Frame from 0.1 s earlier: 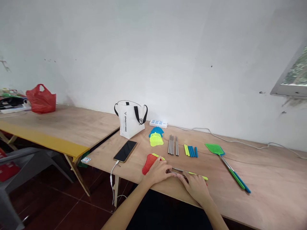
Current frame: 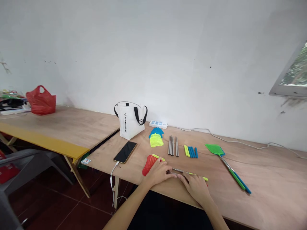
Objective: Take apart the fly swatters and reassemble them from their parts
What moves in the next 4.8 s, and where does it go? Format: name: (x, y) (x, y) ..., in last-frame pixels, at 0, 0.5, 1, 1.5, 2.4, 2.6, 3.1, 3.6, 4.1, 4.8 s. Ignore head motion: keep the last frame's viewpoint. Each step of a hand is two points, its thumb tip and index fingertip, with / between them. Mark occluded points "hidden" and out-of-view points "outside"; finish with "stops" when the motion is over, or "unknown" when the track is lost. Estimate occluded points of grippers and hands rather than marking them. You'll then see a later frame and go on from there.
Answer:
red fly swatter: (174, 174) (186, 169) (181, 168) (179, 172) (176, 175) (175, 175) (187, 170) (181, 166) (184, 169) (180, 172)
left hand: (179, 176)/(168, 176) (169, 163)/(162, 165) (172, 165)/(164, 165) (182, 174)/(173, 174) (180, 178)/(170, 177) (179, 178)/(170, 177) (169, 163)/(162, 167) (165, 161)/(158, 164) (173, 166)/(164, 169) (180, 175)/(173, 176)
right hand: (181, 177)/(182, 179) (218, 175)/(223, 186) (209, 173)/(215, 185) (188, 174)/(189, 178) (183, 175)/(183, 177) (181, 177)/(183, 178) (216, 178)/(224, 185) (213, 176)/(218, 183) (211, 177)/(212, 180) (188, 176)/(188, 182)

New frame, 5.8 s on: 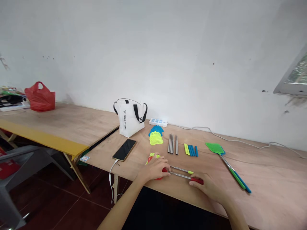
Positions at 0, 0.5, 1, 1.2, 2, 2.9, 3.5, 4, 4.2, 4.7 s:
red fly swatter: (175, 174) (174, 165) stops
yellow fly swatter: (177, 169) (176, 161) stops
left hand: (172, 175)/(168, 174) (168, 164)/(168, 164) (163, 157)/(163, 154) (155, 153)/(156, 151) stops
right hand: (189, 179)/(190, 181) (193, 171)/(189, 169) (192, 170)/(189, 167) (192, 170)/(189, 167) (192, 171)/(190, 168) (191, 171)/(189, 168) (191, 171)/(189, 167) (192, 170)/(189, 168) (191, 170)/(189, 167) (193, 169)/(193, 167)

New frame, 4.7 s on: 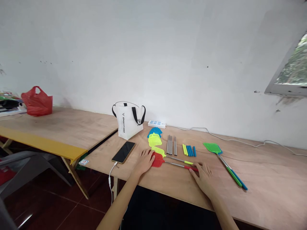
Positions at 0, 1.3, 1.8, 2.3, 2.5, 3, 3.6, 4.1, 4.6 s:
red fly swatter: (173, 164) (173, 164) (173, 164) (173, 163) (172, 165) (172, 165) (217, 157) (213, 158) (216, 159)
yellow fly swatter: (175, 159) (175, 158) (175, 160) (174, 162) (174, 163) (173, 162) (221, 159) (217, 159) (220, 160)
right hand: (191, 169)/(192, 167) (191, 170)/(191, 164) (191, 170)/(192, 168) (192, 169)/(192, 167) (191, 169)/(190, 170) (192, 170)/(189, 170) (225, 171)/(227, 168) (223, 171)/(228, 173) (227, 172)/(228, 169)

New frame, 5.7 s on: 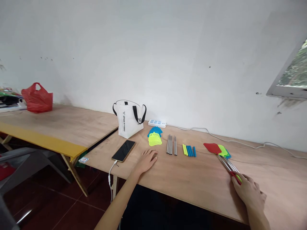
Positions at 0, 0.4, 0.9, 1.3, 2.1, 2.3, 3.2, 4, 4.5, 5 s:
metal telescopic rod: (176, 146) (176, 146) (176, 146) (176, 146) (191, 179) (187, 174) (164, 169) (162, 167) stops
metal telescopic rod: (175, 146) (175, 146) (175, 146) (174, 146) (192, 177) (187, 172) (163, 167) (162, 165) stops
yellow handle grip: (184, 149) (184, 149) (184, 149) (184, 149) (184, 149) (184, 149) (188, 162) stops
yellow handle grip: (186, 150) (186, 150) (186, 150) (186, 150) (186, 150) (186, 150) (190, 160) (194, 167) stops
left hand: (156, 157)/(158, 155) (156, 157)/(159, 155) (164, 165)/(162, 156) (164, 164)/(162, 156) (169, 166)/(172, 161) (173, 166)/(175, 164) (171, 169)/(174, 168) (159, 146)/(157, 137) unknown
right hand: (235, 176)/(234, 173) (235, 174)/(235, 170) (181, 175)/(180, 165) (173, 164)/(174, 154) (215, 191)/(210, 189) (205, 178)/(202, 176) (190, 173)/(184, 167) (181, 175)/(174, 167) stops

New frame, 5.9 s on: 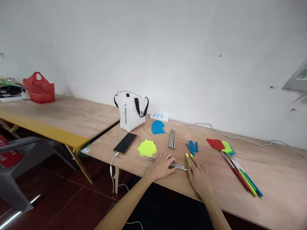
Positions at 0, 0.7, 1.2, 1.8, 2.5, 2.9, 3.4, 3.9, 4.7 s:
metal telescopic rod: (167, 165) (167, 164) (164, 162) stops
yellow handle grip: (189, 160) (192, 165) (189, 167) (190, 166) (183, 169) (182, 167) (183, 165) stops
yellow handle grip: (194, 160) (194, 162) (192, 162) (191, 162) (188, 165) (191, 163) (192, 164) (194, 163) (190, 164)
left hand: (177, 168)/(175, 165) (178, 167)/(175, 165) (174, 162)/(172, 162) (174, 163)/(172, 163) (178, 168)/(175, 166) (176, 164)/(172, 160) (175, 163)/(172, 162) (172, 159)/(173, 160) (174, 161)/(175, 162)
right hand: (190, 167)/(187, 156) (191, 165)/(187, 162) (189, 168)/(185, 166) (190, 167)/(186, 164) (181, 169)/(176, 168) (182, 167)/(179, 165) (192, 164)/(189, 161) (195, 163)/(192, 163) (191, 165)/(187, 165)

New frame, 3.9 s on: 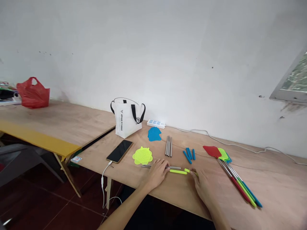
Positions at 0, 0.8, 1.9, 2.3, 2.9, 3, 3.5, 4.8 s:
metal telescopic rod: (160, 169) (160, 171) (159, 171) (160, 170) (160, 168) (160, 168) (161, 168) (166, 166)
yellow handle grip: (191, 172) (187, 173) (180, 170) (180, 170) (181, 169) (181, 169) (181, 169) (183, 169)
left hand: (169, 168)/(169, 169) (171, 170)/(172, 172) (169, 172)/(171, 172) (168, 170)/(167, 169) (168, 169)/(167, 168) (168, 169)/(167, 168) (168, 169)/(167, 168) (160, 167)/(167, 167)
right hand: (192, 172)/(189, 172) (188, 174)/(184, 174) (183, 176)/(179, 173) (185, 176)/(181, 173) (196, 178)/(194, 181) (197, 178)/(196, 181) (197, 180)/(196, 182) (188, 174)/(186, 174)

